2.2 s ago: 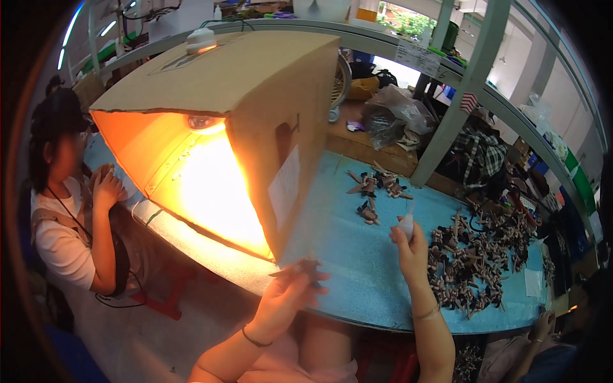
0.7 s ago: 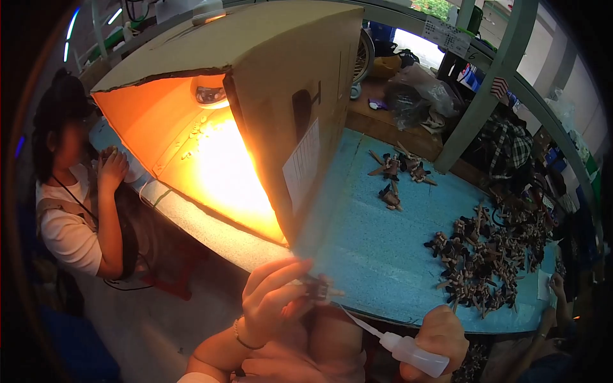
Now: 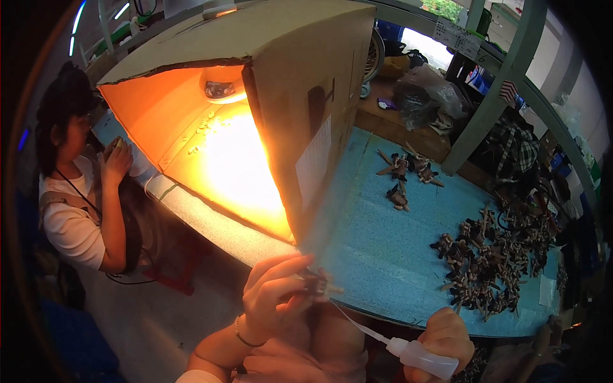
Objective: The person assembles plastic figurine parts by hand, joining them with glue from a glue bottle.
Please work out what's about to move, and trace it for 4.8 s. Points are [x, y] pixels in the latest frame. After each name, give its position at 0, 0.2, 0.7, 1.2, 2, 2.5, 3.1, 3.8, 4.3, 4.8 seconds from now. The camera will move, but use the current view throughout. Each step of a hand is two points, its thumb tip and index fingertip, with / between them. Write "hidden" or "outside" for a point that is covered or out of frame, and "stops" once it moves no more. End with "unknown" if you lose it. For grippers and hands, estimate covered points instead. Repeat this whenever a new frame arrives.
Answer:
translucent glue bottle with long nozzle: [427, 360] [424, 358] [417, 358] [386, 351] [348, 338] [356, 333] [349, 337] [352, 338] [408, 243] [372, 191]
dark plastic figurine body: [317, 284] [316, 284] [306, 280] [290, 278] [276, 273] [273, 273] [273, 276] [270, 277] [265, 271] [264, 285]
left hand: [313, 287]/[298, 282] [313, 287]/[296, 280] [310, 296]/[288, 279] [293, 293]/[271, 277] [281, 293]/[256, 270] [274, 289]/[257, 271] [272, 294]/[255, 273] [270, 298]/[253, 275] [264, 281]/[249, 267] [258, 297]/[253, 281]
right hand: [399, 377]/[419, 349] [396, 381]/[418, 348] [388, 382]/[411, 344] [364, 379]/[391, 334] [338, 368]/[368, 329] [353, 362]/[382, 314] [347, 361]/[378, 319] [348, 357]/[378, 320] [411, 245]/[408, 234] [361, 195]/[374, 184]

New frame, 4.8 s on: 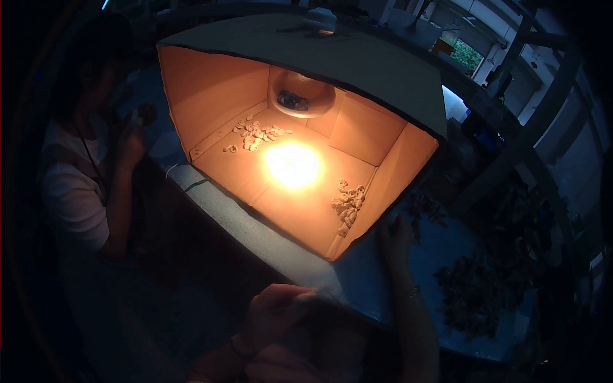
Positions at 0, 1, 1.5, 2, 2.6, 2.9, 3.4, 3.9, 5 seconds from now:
dark plastic figurine body: [314, 296] [253, 290] [328, 300] [357, 308] [366, 308] [361, 303] [351, 300] [393, 318] [390, 311]
small beige plastic figurine part: hidden hidden [343, 282] [366, 299] [378, 303] [372, 295] [383, 299] [392, 303] [388, 299]
left hand: [306, 306]/[303, 291] [256, 307]/[249, 285] [315, 316]/[321, 298] [351, 328]/[354, 312] [361, 320]/[361, 305] [356, 312]/[357, 299] [353, 309]/[348, 297] [379, 321]/[374, 288] [383, 332]/[383, 293]
right hand: [382, 225]/[394, 217] [316, 212]/[317, 211] [346, 288]/[346, 281] [374, 311]/[375, 299] [382, 316]/[390, 303] [375, 311]/[382, 303] [361, 310]/[368, 291] [377, 340]/[392, 296] [380, 330]/[388, 291]

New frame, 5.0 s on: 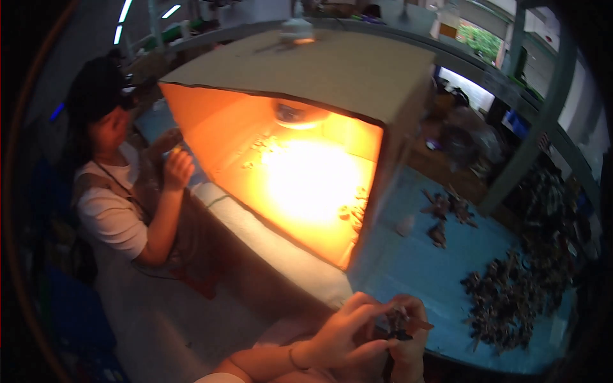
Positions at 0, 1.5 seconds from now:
left hand: [385, 347]/[390, 305] [375, 333]/[370, 296]
right hand: [384, 344]/[401, 302] [366, 326]/[383, 293]

